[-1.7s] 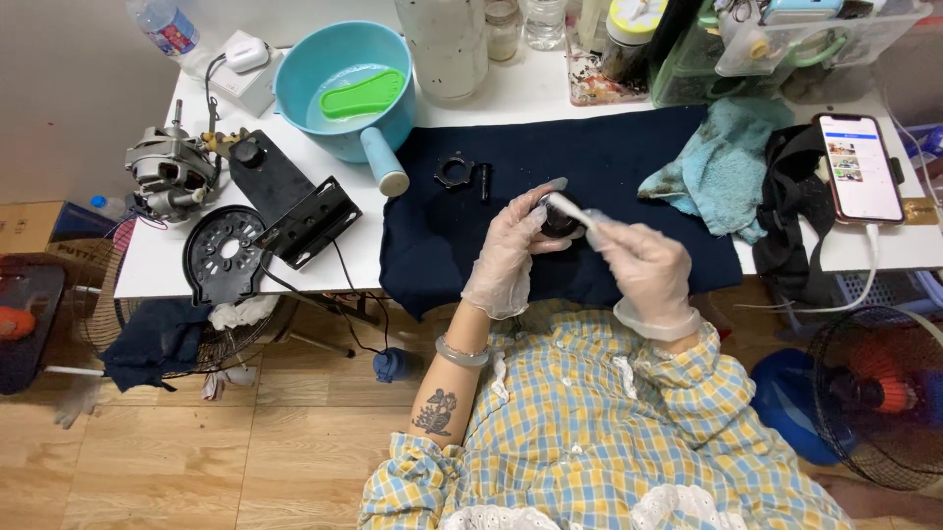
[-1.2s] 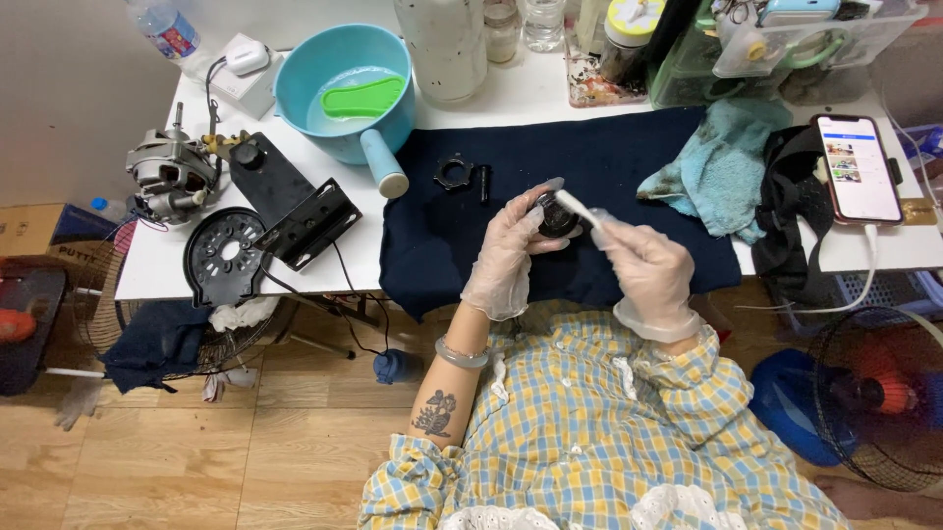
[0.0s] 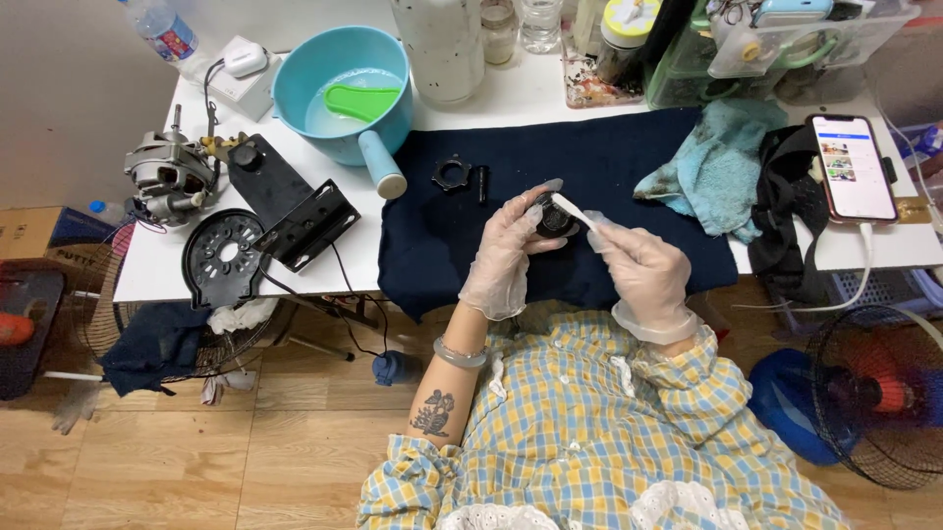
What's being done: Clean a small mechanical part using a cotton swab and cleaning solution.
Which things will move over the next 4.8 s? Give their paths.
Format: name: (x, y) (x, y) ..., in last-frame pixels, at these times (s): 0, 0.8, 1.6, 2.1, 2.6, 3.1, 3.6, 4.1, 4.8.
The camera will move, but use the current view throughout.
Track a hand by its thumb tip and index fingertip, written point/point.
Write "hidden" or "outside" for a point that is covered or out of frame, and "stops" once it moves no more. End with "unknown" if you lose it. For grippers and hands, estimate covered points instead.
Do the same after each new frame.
white toothbrush: (592, 225) (580, 240) (580, 244) (595, 241) (601, 230) (597, 235) (588, 244) (594, 240) (581, 258)
right hand: (592, 254)/(592, 237) (590, 257)/(586, 241) (588, 263)/(585, 246) (597, 259)/(600, 242) (600, 249)/(604, 231) (602, 250)/(605, 233) (595, 264)/(597, 244) (594, 259)/(599, 239) (590, 272)/(590, 257)

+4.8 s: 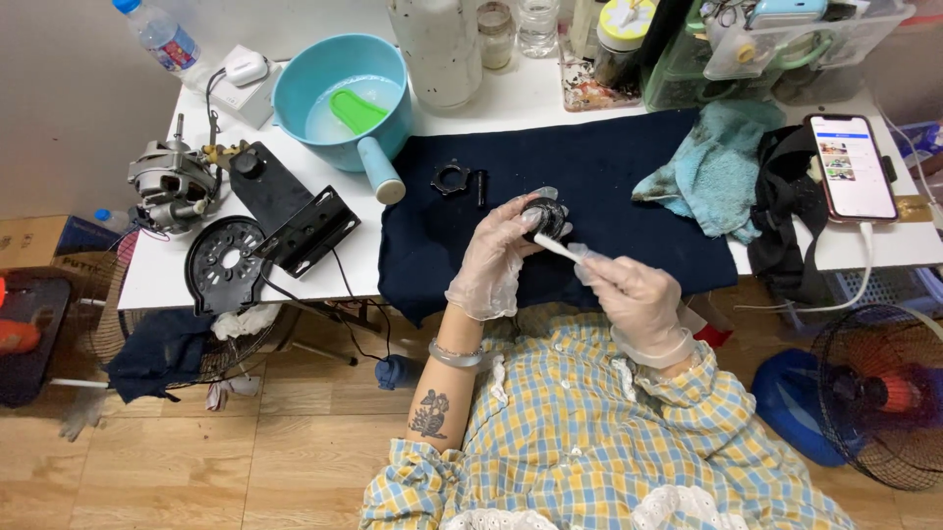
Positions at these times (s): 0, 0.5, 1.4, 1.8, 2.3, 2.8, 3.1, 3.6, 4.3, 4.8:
round black plastic knob: (545, 219) (547, 227) (547, 226) (545, 226) (550, 225) (551, 228) (560, 233) (562, 236) (561, 237) (550, 225)
white toothbrush: (579, 259) (593, 235) (602, 236) (595, 243) (606, 233) (607, 232) (605, 236) (601, 241) (607, 240) (597, 236)
left hand: (536, 214)/(537, 195) (566, 245)/(547, 193) (565, 248)/(544, 211) (572, 248)/(555, 217) (567, 243)/(549, 211) (571, 251)/(558, 222) (580, 259)/(569, 218) (580, 262)/(576, 213) (583, 265)/(578, 219) (563, 245)/(551, 209)
right hand: (588, 274)/(588, 258) (593, 253)/(596, 236) (600, 258)/(603, 240) (597, 260)/(601, 244) (604, 256)/(606, 239) (606, 256)/(610, 236) (608, 252)/(613, 234) (606, 255)/(609, 240) (610, 261)/(610, 246) (597, 260)/(602, 242)

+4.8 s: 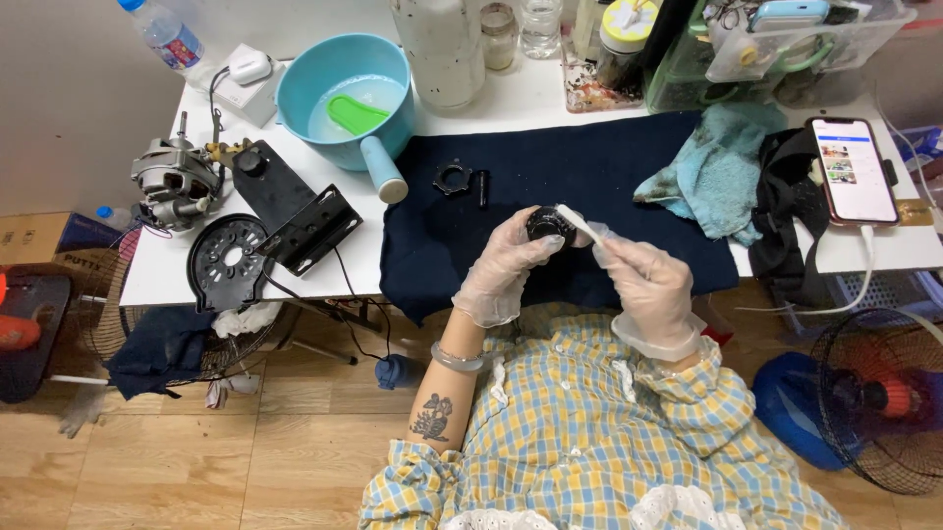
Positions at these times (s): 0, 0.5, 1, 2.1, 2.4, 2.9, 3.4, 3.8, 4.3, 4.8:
round black plastic knob: (551, 227) (551, 227) (554, 235) (556, 237) (556, 243) (558, 242) (556, 238) (563, 241) (563, 242) (566, 250)
white toothbrush: (598, 238) (603, 243) (601, 254) (581, 263) (591, 256) (610, 265) (612, 260) (607, 271) (606, 257) (605, 247)
left hand: (564, 247)/(552, 211) (567, 246)/(557, 208) (579, 256)/(569, 210) (579, 271)/(568, 209) (578, 275)/(569, 215) (572, 272)/(568, 213) (576, 270)/(571, 213) (579, 269)/(570, 215) (586, 277)/(575, 217) (587, 282)/(579, 219)
right hand: (598, 262)/(603, 244) (606, 260)/(612, 244) (605, 270)/(611, 250) (591, 275)/(589, 259) (598, 272)/(595, 255) (618, 288)/(610, 275) (615, 281)/(610, 266) (611, 282)/(613, 270) (608, 273)/(607, 258) (610, 260)/(610, 246)

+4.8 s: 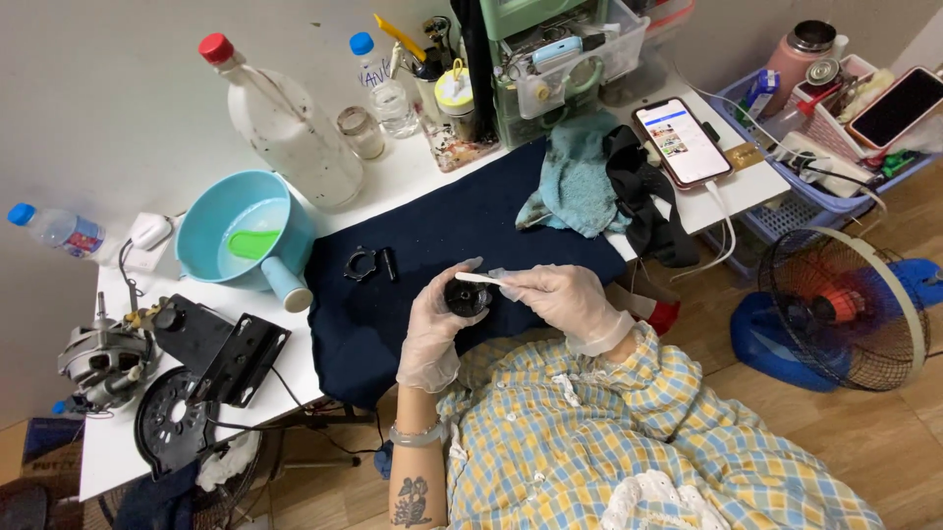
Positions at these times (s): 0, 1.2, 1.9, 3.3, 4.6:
round black plastic knob: (467, 296) (458, 293) (461, 292) (464, 304) (474, 314)
white toothbrush: (501, 281) (496, 280) (498, 285) (495, 318) (495, 296)
left hand: (495, 317)/(468, 266) (485, 311)/(456, 263) (492, 314)/(460, 266) (494, 320)/(462, 274) (493, 344)/(474, 289)
right hand: (509, 290)/(504, 278) (505, 290)/(501, 275) (503, 296)/(497, 279) (509, 323)/(500, 309) (507, 306)/(497, 298)

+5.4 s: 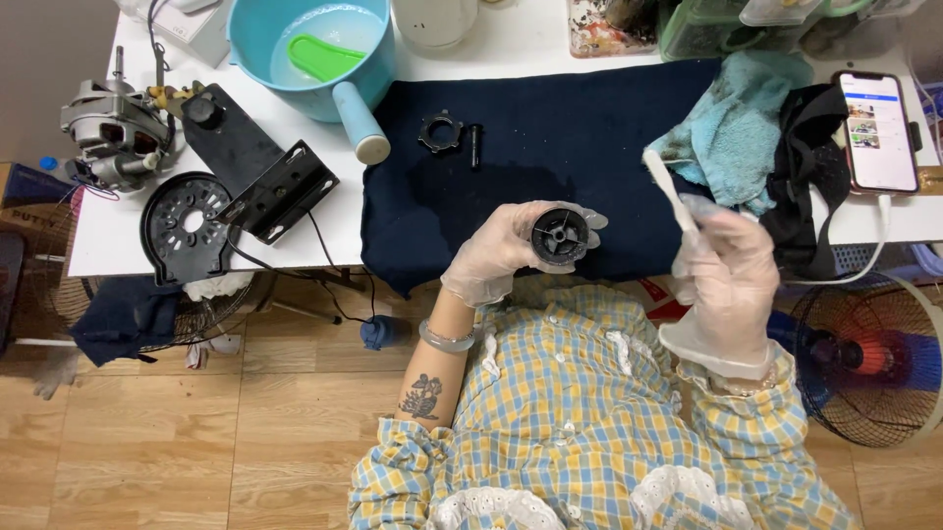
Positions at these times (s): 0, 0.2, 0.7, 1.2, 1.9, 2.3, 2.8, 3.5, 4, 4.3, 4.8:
round black plastic knob: (560, 236) (560, 231) (564, 233) (563, 214) (566, 214) (551, 208) (517, 181) (534, 162) (534, 182) (532, 188) (516, 185)
white toothbrush: (681, 211) (635, 225) (648, 240) (644, 245) (648, 237) (575, 225) (539, 204) (550, 170) (550, 184) stops
left hand: (562, 271)/(578, 217) (567, 280)/(572, 217) (578, 273)/(581, 216) (574, 258)/(571, 197) (580, 258)/(574, 203) (582, 252)/(571, 193) (541, 204)/(534, 177) (556, 193)/(567, 148) (556, 210)/(565, 170) (554, 216)/(565, 176) (543, 213)/(548, 164)
right hand: (686, 242)/(701, 217) (635, 295)/(646, 235) (660, 226)/(656, 236) (615, 242)/(628, 251) (627, 240)/(639, 247) (578, 237)/(574, 223) (670, 177)/(703, 162) outside outside outside (619, 48)/outside

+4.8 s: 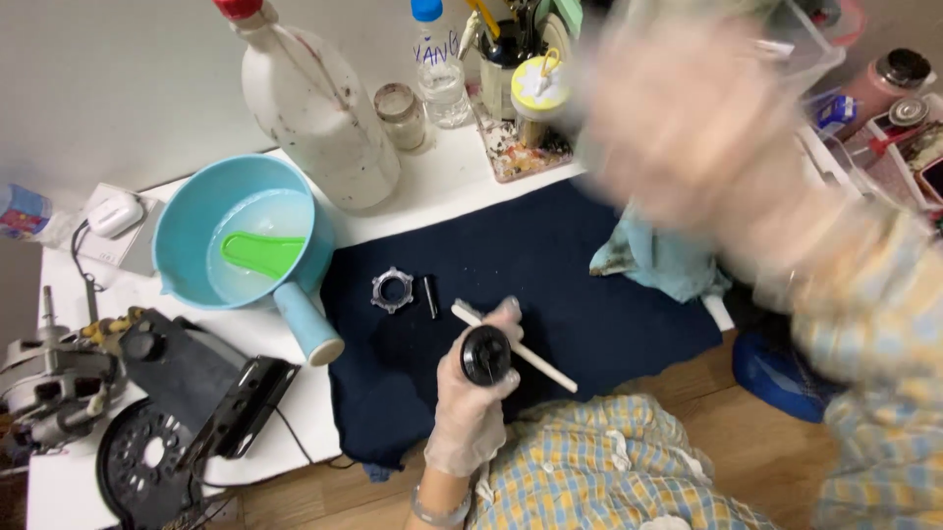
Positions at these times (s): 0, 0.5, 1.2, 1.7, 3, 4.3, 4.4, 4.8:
round black plastic knob: (485, 355) (492, 347) (529, 358) (528, 343) (524, 344) (524, 350) stops
white toothbrush: (516, 347) (522, 329) (600, 297) (591, 317) (587, 331) (585, 336) (598, 324) (593, 325)
left hand: (518, 381)/(512, 322) (527, 373)/(510, 322) (572, 382)/(537, 339) (566, 369)/(535, 336) (558, 368)/(528, 334) (555, 371)/(528, 333) (556, 371)/(528, 332) (551, 360)/(521, 326)
right hand: (552, 238)/(542, 192) (533, 348)/(524, 308) (601, 292)/(576, 279) (582, 307)/(567, 309) (575, 317)/(568, 324) (582, 319)/(569, 320) stops

